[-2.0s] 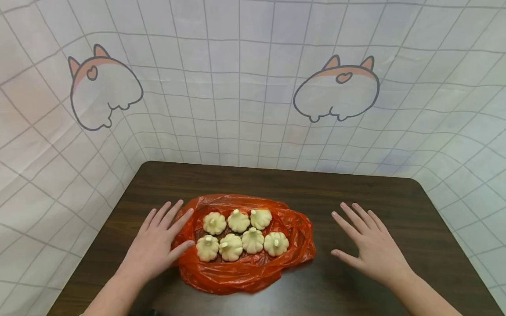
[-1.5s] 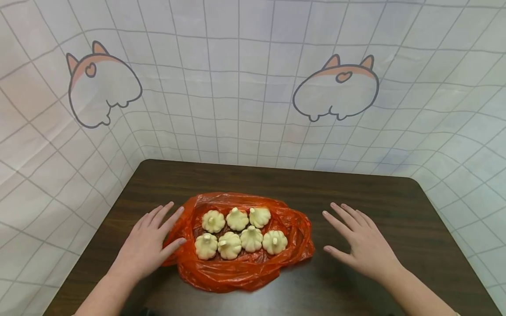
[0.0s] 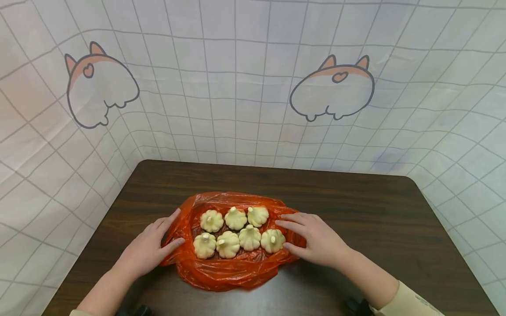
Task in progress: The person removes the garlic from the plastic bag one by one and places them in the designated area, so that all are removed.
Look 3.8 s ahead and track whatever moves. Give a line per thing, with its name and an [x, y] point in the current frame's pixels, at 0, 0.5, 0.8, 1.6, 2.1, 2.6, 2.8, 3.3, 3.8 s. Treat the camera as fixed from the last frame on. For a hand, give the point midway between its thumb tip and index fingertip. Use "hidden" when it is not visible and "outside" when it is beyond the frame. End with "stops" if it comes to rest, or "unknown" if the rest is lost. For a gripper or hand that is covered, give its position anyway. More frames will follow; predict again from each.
white garlic bulb: [273, 241] [273, 241] [273, 241] [272, 239] [272, 235] [277, 226] [284, 216] [314, 201] [320, 204]
right hand: [278, 232] [270, 236] [269, 238] [272, 238] [271, 231] [279, 219] [288, 210] [317, 195] [320, 196]

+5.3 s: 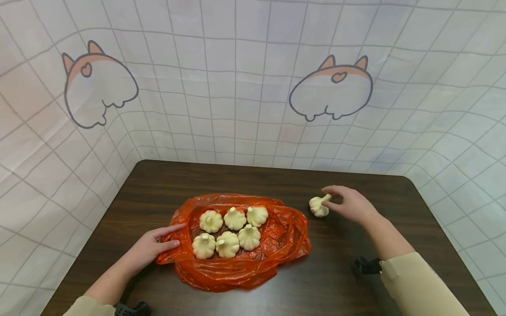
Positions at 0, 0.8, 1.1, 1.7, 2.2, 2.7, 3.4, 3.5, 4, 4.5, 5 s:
white garlic bulb: [257, 216] [257, 216] [257, 216] [257, 216] [257, 216] [256, 218] [257, 218] [257, 218] [262, 214] [284, 201] [329, 197]
right hand: [318, 195] [307, 195] [290, 198] [257, 203] [247, 211] [249, 211] [256, 209] [256, 208] [261, 204] [285, 194] [331, 189]

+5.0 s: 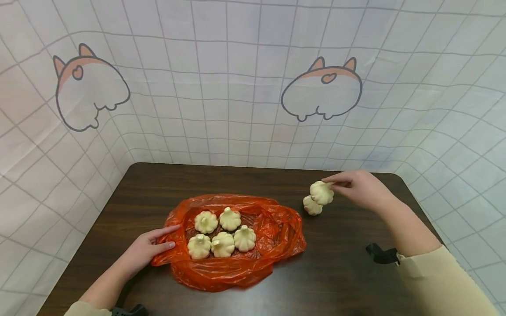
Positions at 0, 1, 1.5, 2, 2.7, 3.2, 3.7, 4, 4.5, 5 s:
white garlic bulb: [322, 192] [337, 202] [332, 204] [335, 207] stops
right hand: [324, 184] [336, 192] [331, 194] [331, 192] [335, 188] [327, 188] [306, 191] [292, 196] [270, 208] [249, 221]

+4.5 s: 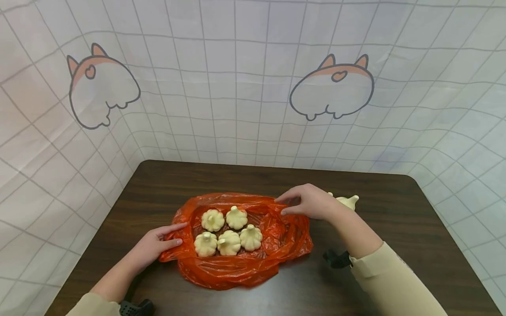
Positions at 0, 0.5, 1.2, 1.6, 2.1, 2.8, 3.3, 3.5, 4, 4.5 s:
white garlic bulb: [251, 238] [251, 238] [251, 239] [254, 235] [263, 223] [293, 202] [327, 192] [345, 189] [375, 194] [374, 209]
right hand: [277, 207] [256, 220] [249, 229] [253, 225] [263, 212] [292, 191] [328, 181] [346, 178] [376, 182] [373, 196]

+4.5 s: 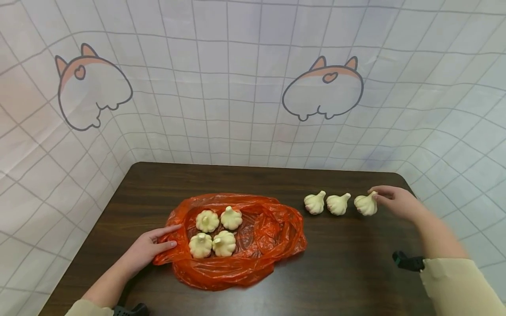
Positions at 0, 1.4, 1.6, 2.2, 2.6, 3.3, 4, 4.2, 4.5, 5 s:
right hand: [364, 192] [360, 193] [362, 190] [354, 185] [327, 185] [275, 193] [245, 199] [240, 203] [232, 205] [228, 209]

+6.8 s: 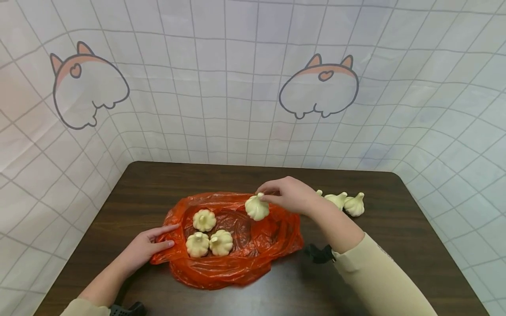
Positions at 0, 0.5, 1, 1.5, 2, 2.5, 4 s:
white garlic bulb: [257, 207] [291, 204] [316, 212] [318, 222] stops
right hand: [258, 196] [292, 193] [317, 201] [318, 211] [316, 211] [317, 211] [289, 206]

